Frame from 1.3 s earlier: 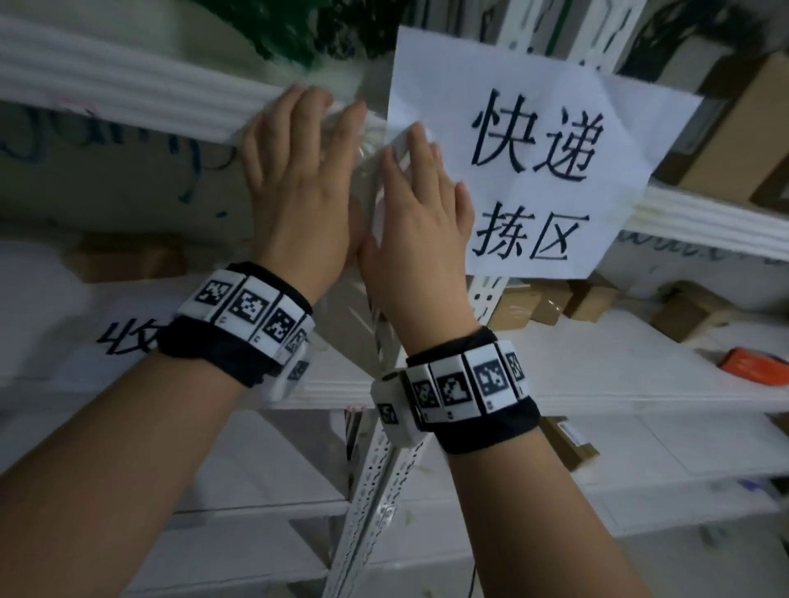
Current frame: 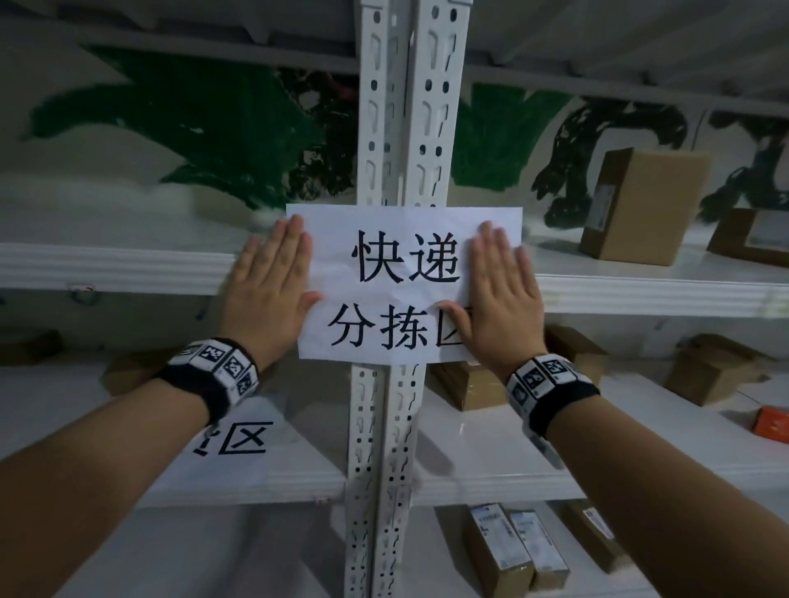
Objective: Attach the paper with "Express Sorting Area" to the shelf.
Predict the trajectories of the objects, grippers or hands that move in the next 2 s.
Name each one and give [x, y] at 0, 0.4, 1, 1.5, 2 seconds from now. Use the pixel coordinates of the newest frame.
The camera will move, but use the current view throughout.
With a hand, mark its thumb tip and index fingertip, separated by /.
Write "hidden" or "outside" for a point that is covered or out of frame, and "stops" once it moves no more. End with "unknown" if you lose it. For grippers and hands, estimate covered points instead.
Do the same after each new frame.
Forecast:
left hand: [318, 287]/[299, 226] [388, 260]/[344, 198] [305, 259]/[269, 199] [409, 255]/[387, 199] [291, 285]/[250, 230]
right hand: [446, 291]/[483, 234] [417, 251]/[467, 195] [548, 267]/[599, 232] [427, 261]/[438, 216] [478, 283]/[526, 236]

